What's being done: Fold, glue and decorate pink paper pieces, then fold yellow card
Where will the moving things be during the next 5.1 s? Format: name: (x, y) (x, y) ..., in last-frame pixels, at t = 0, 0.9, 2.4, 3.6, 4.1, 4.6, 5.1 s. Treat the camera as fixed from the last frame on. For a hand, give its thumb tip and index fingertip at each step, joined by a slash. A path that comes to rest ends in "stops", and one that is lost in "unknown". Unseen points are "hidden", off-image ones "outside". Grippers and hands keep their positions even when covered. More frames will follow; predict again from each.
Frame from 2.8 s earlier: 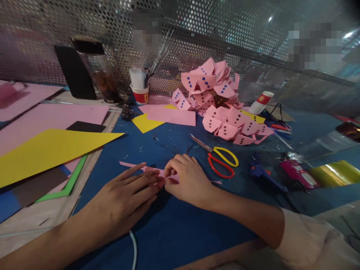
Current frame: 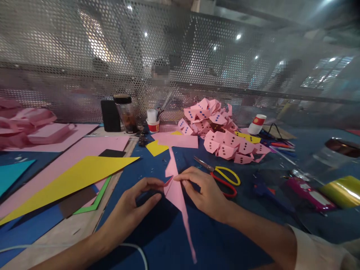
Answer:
folded pink paper: (173, 183) (180, 189) (178, 180) (177, 196) (177, 198) stops
left hand: (161, 195)/(163, 185) (173, 185)/(175, 183) (164, 179)/(163, 178) (170, 214)/(181, 213) (173, 216)/(180, 214) (175, 217)/(180, 215) (176, 224)/(177, 226)
right hand: (185, 181)/(173, 180) (181, 184)/(178, 179) (193, 178)/(191, 182) (185, 191)/(174, 184) (187, 195)/(180, 190) (187, 230)/(184, 212) (185, 227)/(185, 221)

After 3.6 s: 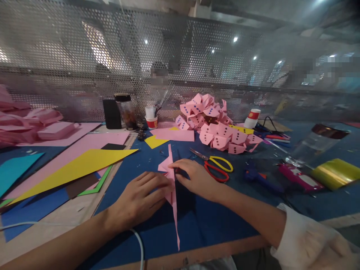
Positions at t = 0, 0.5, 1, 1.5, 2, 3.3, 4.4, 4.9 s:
left hand: (164, 193)/(173, 191) (167, 196)/(173, 194) (168, 196)/(173, 195) (169, 202)/(170, 204) (170, 197)/(174, 202) (169, 196)/(170, 198) (169, 195)/(177, 190) (168, 195)/(175, 194)
right hand: (178, 175)/(168, 168) (180, 179)/(174, 175) (180, 207)/(177, 192) (178, 204)/(178, 201) (176, 199)/(178, 199) (176, 192)/(180, 193) (178, 197)/(178, 191) (178, 196)/(178, 190)

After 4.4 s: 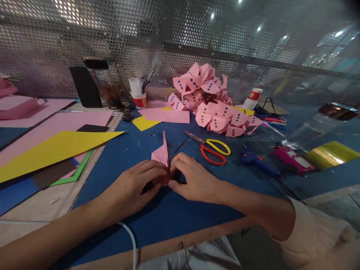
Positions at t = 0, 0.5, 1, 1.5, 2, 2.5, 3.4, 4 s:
left hand: (161, 181)/(170, 176) (160, 181)/(169, 180) (161, 181)/(169, 181) (160, 181)/(170, 182) (161, 184)/(168, 184) stops
right hand: (171, 183)/(172, 177) (172, 182)/(172, 176) (172, 179)/(172, 176) (172, 179)/(173, 176) (177, 173)/(169, 174) (176, 173)/(169, 172) (177, 172)/(166, 167) (173, 169)/(166, 162)

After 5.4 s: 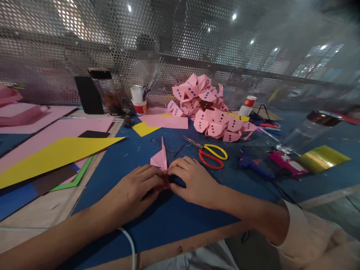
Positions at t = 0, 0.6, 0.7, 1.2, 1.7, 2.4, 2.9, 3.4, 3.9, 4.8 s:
folded pink paper: (162, 164) (162, 164) (161, 164) (161, 162) (161, 162) (162, 163) (162, 162) (160, 164) (159, 167) (159, 171)
left hand: (161, 187)/(165, 190) (160, 181)/(167, 187) (160, 181)/(167, 187) (158, 180)/(166, 187) (158, 181)/(166, 186) (160, 181)/(166, 187) (160, 182)/(167, 186) (154, 168)/(161, 167) (152, 168)/(158, 157) (153, 169)/(156, 162)
right hand: (171, 184)/(170, 178) (171, 185)/(169, 176) (169, 184)/(169, 175) (164, 187)/(168, 173) (160, 189)/(168, 174) (168, 183)/(167, 173) (168, 183)/(165, 171) (168, 166)/(169, 156) (170, 167)/(162, 154) (171, 174)/(160, 171)

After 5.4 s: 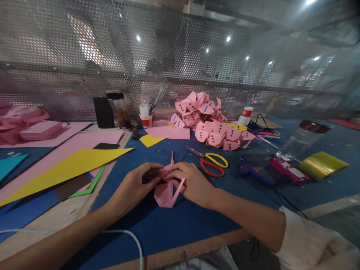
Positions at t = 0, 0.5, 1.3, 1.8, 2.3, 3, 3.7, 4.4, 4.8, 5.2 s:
folded pink paper: (166, 182) (165, 182) (170, 156) (167, 172) (169, 177) (171, 166) (167, 159) (161, 156) (153, 162) (149, 158)
left hand: (161, 177)/(164, 170) (161, 173)/(160, 164) (152, 163)/(161, 160) (169, 184)/(167, 184) (169, 185)/(167, 190) (165, 178)/(164, 179) (157, 163)/(155, 169) (154, 164)/(152, 167) (158, 168)/(161, 169) (156, 164)/(156, 174)
right hand: (172, 180)/(166, 180) (176, 168)/(177, 161) (190, 148)/(191, 151) (185, 158)/(187, 161) (187, 159)/(188, 163) (191, 154)/(192, 159) (189, 154)/(190, 161) (188, 153)/(189, 159) (179, 161)/(181, 165) (175, 180)/(167, 169)

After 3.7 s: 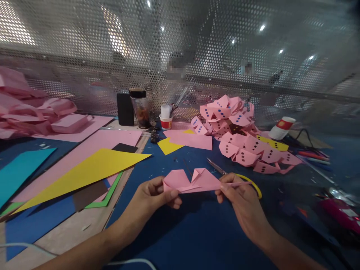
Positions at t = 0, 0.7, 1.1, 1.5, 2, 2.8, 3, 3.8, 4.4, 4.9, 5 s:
folded pink paper: (192, 184) (186, 181) (176, 187) (174, 185) (177, 189) (182, 190) (182, 191) (183, 193) (185, 190) (179, 189) (177, 188)
left hand: (181, 189)/(177, 194) (177, 189)/(174, 190) (182, 194)/(184, 195) (179, 191)/(179, 204) (186, 203)/(184, 205) (188, 216)/(192, 198) (189, 213)/(193, 196) (195, 226)/(195, 204) (196, 228)/(196, 205) (190, 209)/(188, 201) (188, 208)/(188, 202)
right hand: (221, 183)/(221, 191) (222, 185)/(222, 190) (211, 195)/(211, 198) (203, 219)/(196, 207) (202, 226)/(191, 218) (199, 225)/(189, 219) (198, 225)/(190, 218) (195, 227)/(192, 221) (196, 219)/(193, 217) (201, 211)/(205, 197) (194, 215)/(197, 202)

